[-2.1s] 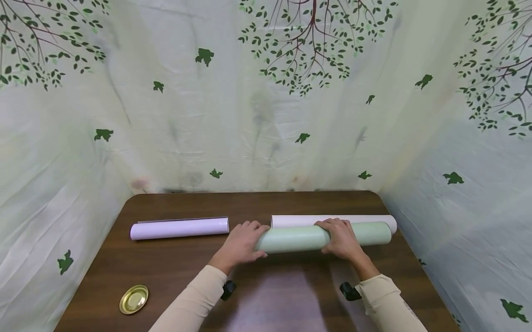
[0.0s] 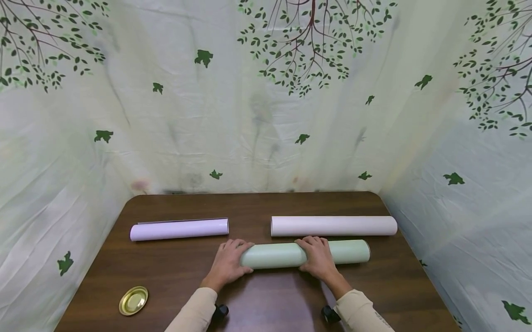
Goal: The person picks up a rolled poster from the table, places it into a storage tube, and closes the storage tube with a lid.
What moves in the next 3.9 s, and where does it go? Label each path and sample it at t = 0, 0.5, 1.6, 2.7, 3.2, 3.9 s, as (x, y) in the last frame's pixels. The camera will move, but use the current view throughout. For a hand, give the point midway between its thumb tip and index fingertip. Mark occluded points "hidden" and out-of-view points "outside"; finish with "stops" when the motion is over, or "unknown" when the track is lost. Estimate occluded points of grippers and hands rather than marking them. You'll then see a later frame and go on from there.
left hand: (246, 257) (246, 256) (246, 252) (195, 237) (181, 230) (178, 228)
right hand: (289, 254) (289, 254) (288, 248) (312, 224) stops

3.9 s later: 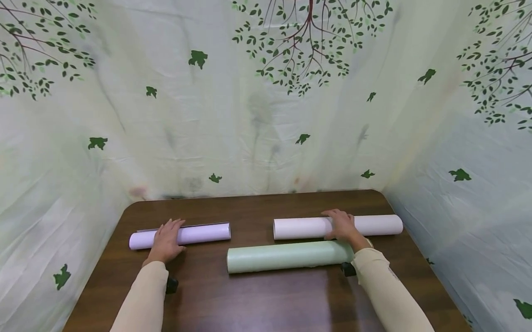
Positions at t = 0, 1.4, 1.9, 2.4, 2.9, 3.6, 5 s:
lavender rolled poster: (180, 236) (180, 236) (182, 235) (182, 232) (177, 234) (181, 237) (189, 243)
left hand: (177, 234) (177, 237) (180, 236) (180, 233) (175, 233) (181, 237) (188, 243)

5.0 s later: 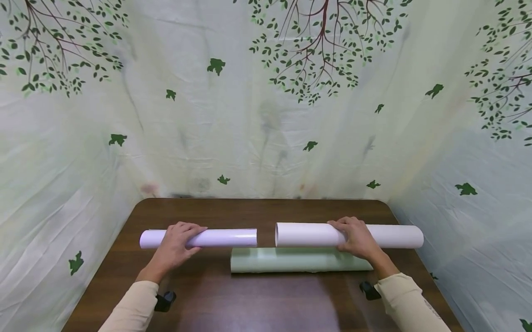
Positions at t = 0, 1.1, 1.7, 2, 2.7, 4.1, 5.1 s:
lavender rolled poster: (199, 238) (206, 242) (213, 245) (214, 246) (218, 248) (230, 252) (246, 252)
white storage tube: (348, 235) (345, 244) (346, 247) stops
left hand: (197, 238) (204, 243) (209, 245) (210, 246) (214, 248) (228, 252) (243, 252)
right hand: (324, 234) (320, 244) (321, 246) stops

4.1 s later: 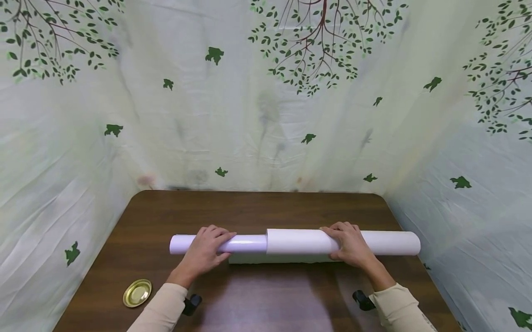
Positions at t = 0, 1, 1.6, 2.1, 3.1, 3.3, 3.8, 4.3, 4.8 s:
lavender rolled poster: (228, 243) (244, 244) (250, 243) (255, 242) (260, 245) stops
left hand: (226, 244) (241, 244) (246, 244) (251, 244) (258, 248) (258, 248) (253, 239) (230, 232) (208, 228)

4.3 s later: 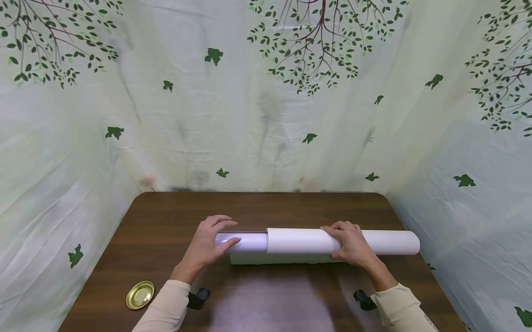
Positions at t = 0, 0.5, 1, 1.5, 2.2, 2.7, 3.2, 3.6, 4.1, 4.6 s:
left hand: (231, 233) (209, 229) (205, 236) (207, 240) (210, 239) (214, 239) (220, 242) (225, 241) (231, 239) (238, 240)

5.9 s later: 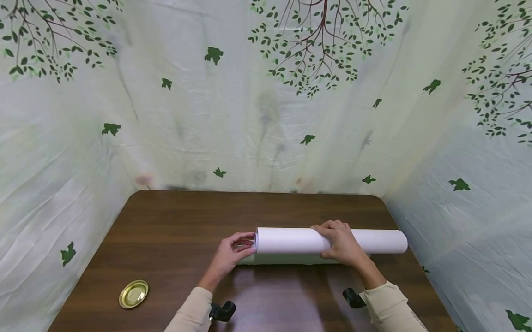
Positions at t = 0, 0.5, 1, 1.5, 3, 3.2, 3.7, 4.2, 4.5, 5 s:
round gold metal lid: (133, 294) (133, 294) (133, 294) (133, 294) (136, 293) (135, 293) (141, 288) (153, 279) (161, 274) (174, 266)
left hand: (248, 242) (249, 244) (238, 243) (198, 245) (137, 290) (137, 292) (141, 287) (154, 277) (161, 274) (173, 267)

